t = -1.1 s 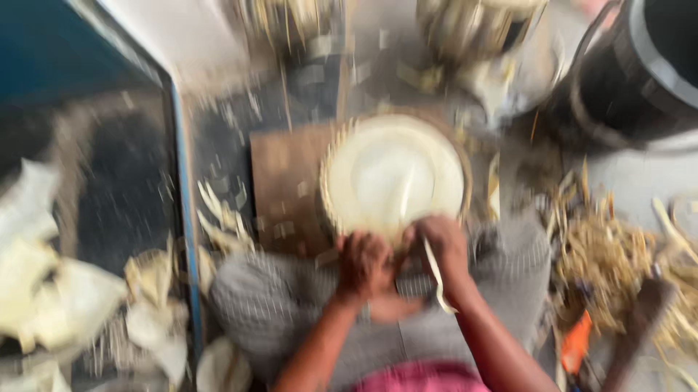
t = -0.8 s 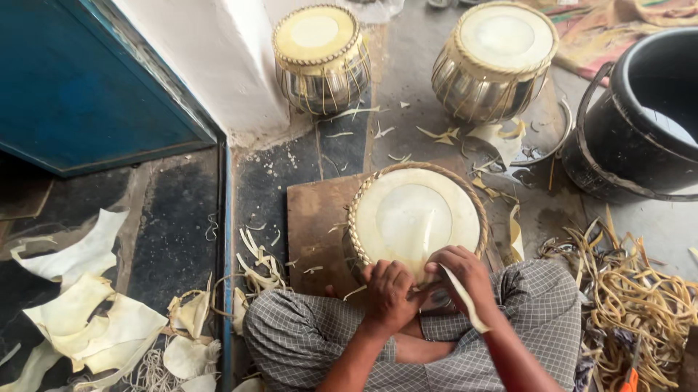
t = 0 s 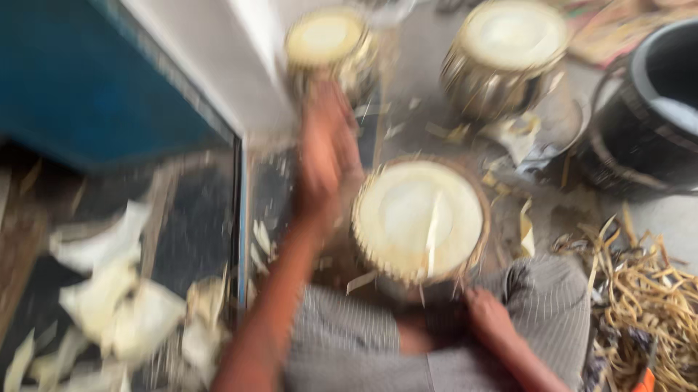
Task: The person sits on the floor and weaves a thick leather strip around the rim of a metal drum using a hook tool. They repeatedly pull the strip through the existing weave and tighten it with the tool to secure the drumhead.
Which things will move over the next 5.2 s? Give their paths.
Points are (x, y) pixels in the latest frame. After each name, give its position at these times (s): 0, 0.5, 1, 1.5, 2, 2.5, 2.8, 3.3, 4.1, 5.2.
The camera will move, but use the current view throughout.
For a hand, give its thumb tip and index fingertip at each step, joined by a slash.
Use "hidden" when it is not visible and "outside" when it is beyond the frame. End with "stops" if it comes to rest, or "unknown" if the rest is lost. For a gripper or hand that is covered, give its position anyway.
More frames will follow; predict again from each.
wooden-handled hook awl: hidden (495, 331) (497, 252) (484, 231) (465, 230) (470, 275) (490, 314) (482, 320) (454, 343) (449, 331)
pale leather strip: (433, 234) (433, 234) (433, 234) (433, 234) (433, 234) (433, 234) (433, 234) (433, 234) (434, 249) (429, 229)
left hand: (379, 235)/(375, 226) (369, 250)/(359, 226) (434, 297)/(417, 277) (441, 292)/(422, 277) (442, 293)/(422, 276) (438, 286)/(424, 273) (437, 282)/(423, 271) (434, 281)/(421, 268) (439, 275)/(445, 267) (414, 269)/(405, 268)
right hand: (461, 310)/(467, 298) (512, 357)/(496, 334) (485, 275)/(506, 225) (498, 237)/(516, 218) (474, 240)/(494, 222) (491, 308)/(487, 275) (508, 356)/(487, 308) (489, 343)/(483, 308) (476, 299)/(457, 307) (451, 332)/(451, 312)

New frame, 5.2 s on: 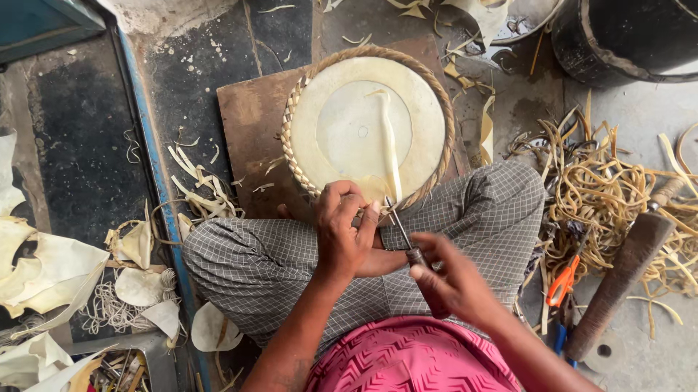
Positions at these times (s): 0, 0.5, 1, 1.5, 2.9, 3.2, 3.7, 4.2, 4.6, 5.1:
wooden-handled hook awl: (417, 261) (419, 258) (532, 290) (388, 271) (390, 259) (401, 256) (506, 167) (429, 135) (431, 154) (456, 219)
pale leather strip: (390, 158) (394, 154) (395, 163) (395, 163) (403, 187) stops
left hand: (375, 206)/(364, 207) (385, 201)/(375, 204) (386, 207)/(377, 203) (384, 211)/(378, 203) (390, 220)/(384, 207) (386, 219)/(383, 201) (384, 215)/(376, 206) stops
right hand: (419, 265)/(418, 241) (415, 267)/(407, 247) (512, 296)/(499, 268) (400, 270)/(383, 263) (414, 253)/(409, 245) (423, 261)/(407, 245) (556, 162)/(563, 134) (444, 129)/(473, 106) (439, 169)/(422, 153) (475, 244)/(455, 210)

